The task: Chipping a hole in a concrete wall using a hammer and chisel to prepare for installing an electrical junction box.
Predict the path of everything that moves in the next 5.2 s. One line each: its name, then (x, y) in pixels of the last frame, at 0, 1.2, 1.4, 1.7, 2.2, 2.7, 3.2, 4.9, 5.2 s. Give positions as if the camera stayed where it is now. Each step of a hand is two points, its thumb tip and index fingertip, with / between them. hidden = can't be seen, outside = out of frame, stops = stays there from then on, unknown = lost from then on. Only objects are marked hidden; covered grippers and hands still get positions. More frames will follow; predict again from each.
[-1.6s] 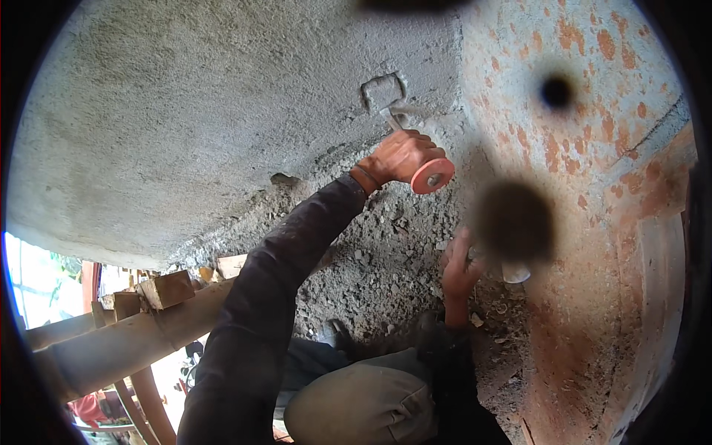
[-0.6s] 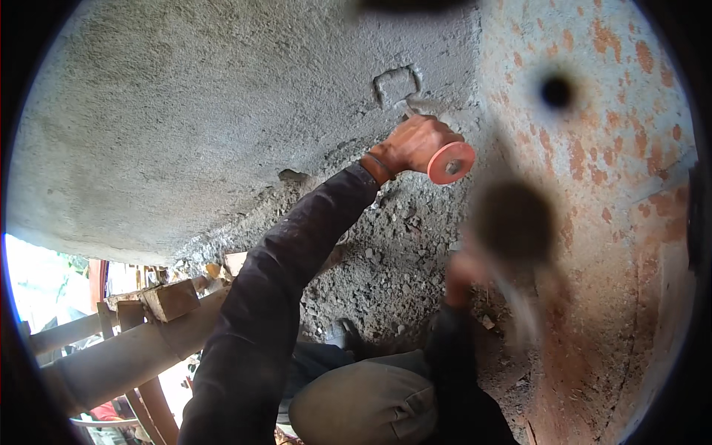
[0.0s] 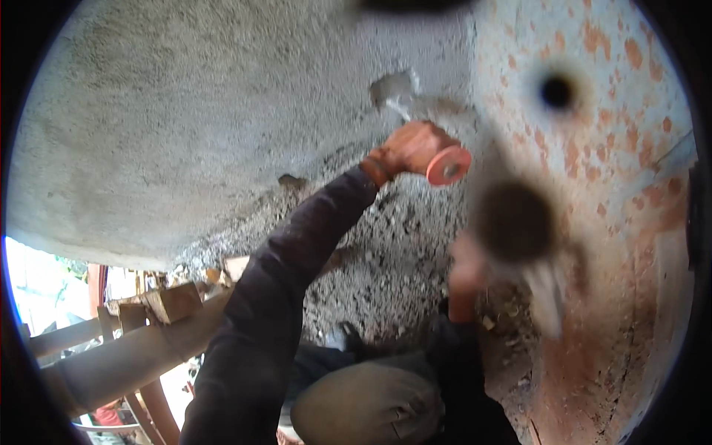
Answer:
steel club hammer: (532, 284) (526, 310) (490, 235) (458, 190) (532, 255) (551, 325) (484, 229) (455, 197) (523, 306)
right hand: (485, 234)/(479, 227) (507, 262)/(500, 249) (456, 218)/(460, 210) (446, 192)/(446, 204) (485, 216)/(480, 211) (523, 259)/(501, 238) (463, 228)/(455, 248) (434, 194)/(440, 184) (515, 255)/(501, 237)

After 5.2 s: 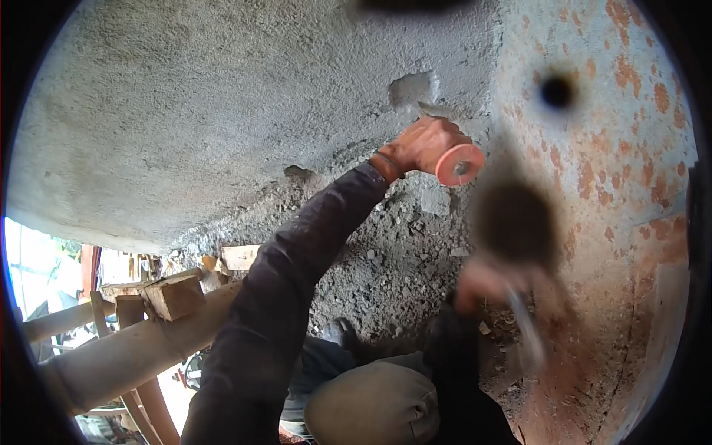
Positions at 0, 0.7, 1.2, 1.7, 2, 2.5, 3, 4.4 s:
steel chisel with orange hand guard: (444, 147) (447, 149) (449, 142) (461, 151) (450, 148) (448, 143) (452, 144) (463, 143)
steel club hammer: (522, 317) (548, 369) (471, 198) (553, 280) (580, 348) (548, 274) (549, 326) (544, 146)
left hand: (459, 167)/(462, 150) (461, 163)/(465, 151) (467, 163)/(471, 147) (475, 166)/(481, 153) (466, 160)/(471, 148) (465, 158)/(468, 144) (467, 159)/(466, 145) (481, 121)/(476, 124)
right hand: (517, 268)/(504, 249) (568, 334)/(544, 319) (479, 204)/(471, 213) (505, 241)/(498, 261) (578, 285)/(553, 303) (505, 226)/(506, 222) (534, 282)/(544, 271) (558, 197)/(532, 195)

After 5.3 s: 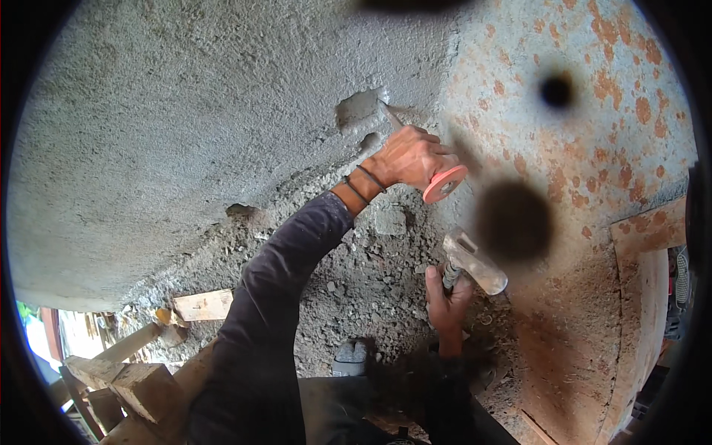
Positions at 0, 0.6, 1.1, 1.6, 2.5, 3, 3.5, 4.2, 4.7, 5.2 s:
steel chisel with orange hand guard: (423, 156) (422, 156) (423, 152) (415, 152) (410, 162) (422, 146) (411, 138) (423, 141) (405, 131) (417, 151)
steel club hammer: (459, 270) (538, 370) (514, 291) (545, 272) (446, 241) (527, 365) (444, 198) (512, 344) (445, 200) (552, 305)
left hand: (442, 171)/(451, 159) (441, 167)/(447, 157) (435, 165)/(440, 151) (435, 159)/(437, 148) (431, 174)/(430, 167) (438, 153)/(438, 142) (435, 153)/(431, 141) (441, 148)/(437, 137) (439, 140)/(436, 129) (439, 158)/(435, 148)
right hand: (436, 266)/(436, 281) (520, 301)/(502, 300) (469, 248)/(456, 250) (504, 257)/(490, 280) (432, 246)/(424, 256) (492, 268)/(494, 267) (454, 220)/(452, 221) (493, 262)/(492, 264) (452, 212)/(446, 214) (518, 262)/(503, 289)

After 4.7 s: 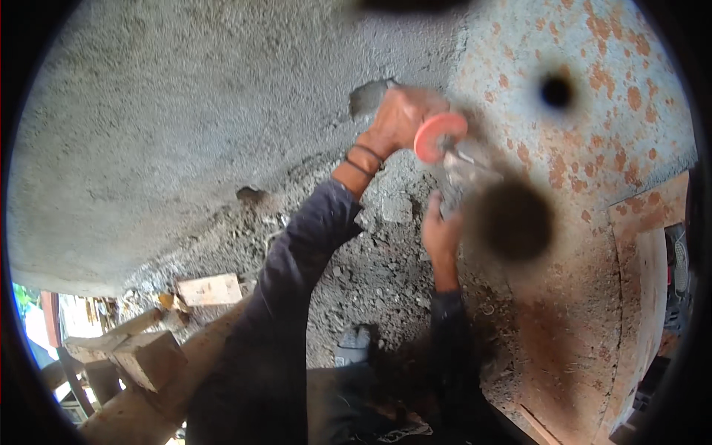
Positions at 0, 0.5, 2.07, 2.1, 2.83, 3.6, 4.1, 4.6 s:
steel chisel with orange hand guard: (424, 120) (434, 139) (447, 149) (444, 149) (421, 125) (416, 140) (413, 133) (418, 150)
steel club hammer: (458, 187) (558, 291) (489, 255) (488, 255) (440, 208) (521, 279) (502, 320) (491, 261)
left hand: (455, 131)/(453, 119) (454, 148)/(451, 138) (463, 171)/(475, 153) (460, 174)/(470, 156) (429, 143)/(435, 121) (436, 163)/(436, 149) (420, 154)/(439, 140) (432, 170)/(430, 157)
right hand: (465, 199)/(459, 201) (526, 247)/(511, 274) (447, 248)/(441, 271) (447, 249)/(441, 271) (400, 210)/(396, 228) (470, 242)/(458, 267) (462, 250)/(443, 258) (448, 234)/(436, 260)

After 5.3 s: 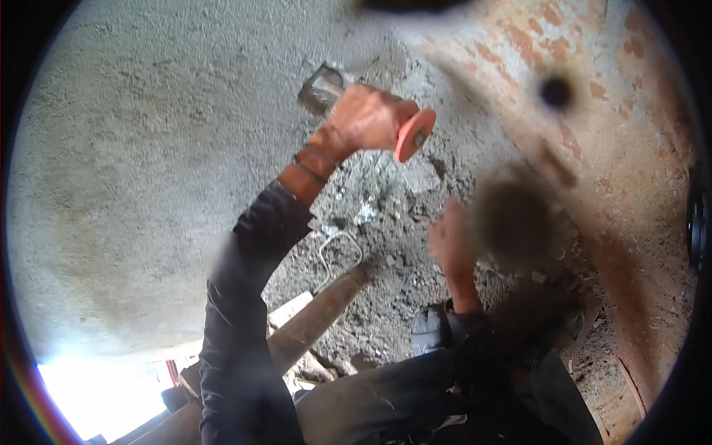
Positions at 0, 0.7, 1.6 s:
steel chisel with orange hand guard: (380, 118) (363, 107) (362, 113)
steel club hammer: (506, 195) (557, 298) (579, 314)
left hand: (412, 126)/(408, 110) (391, 119)/(395, 93) (395, 121)/(394, 97)
right hand: (448, 196)/(443, 227) (482, 217)/(462, 221) (543, 236)/(516, 226)

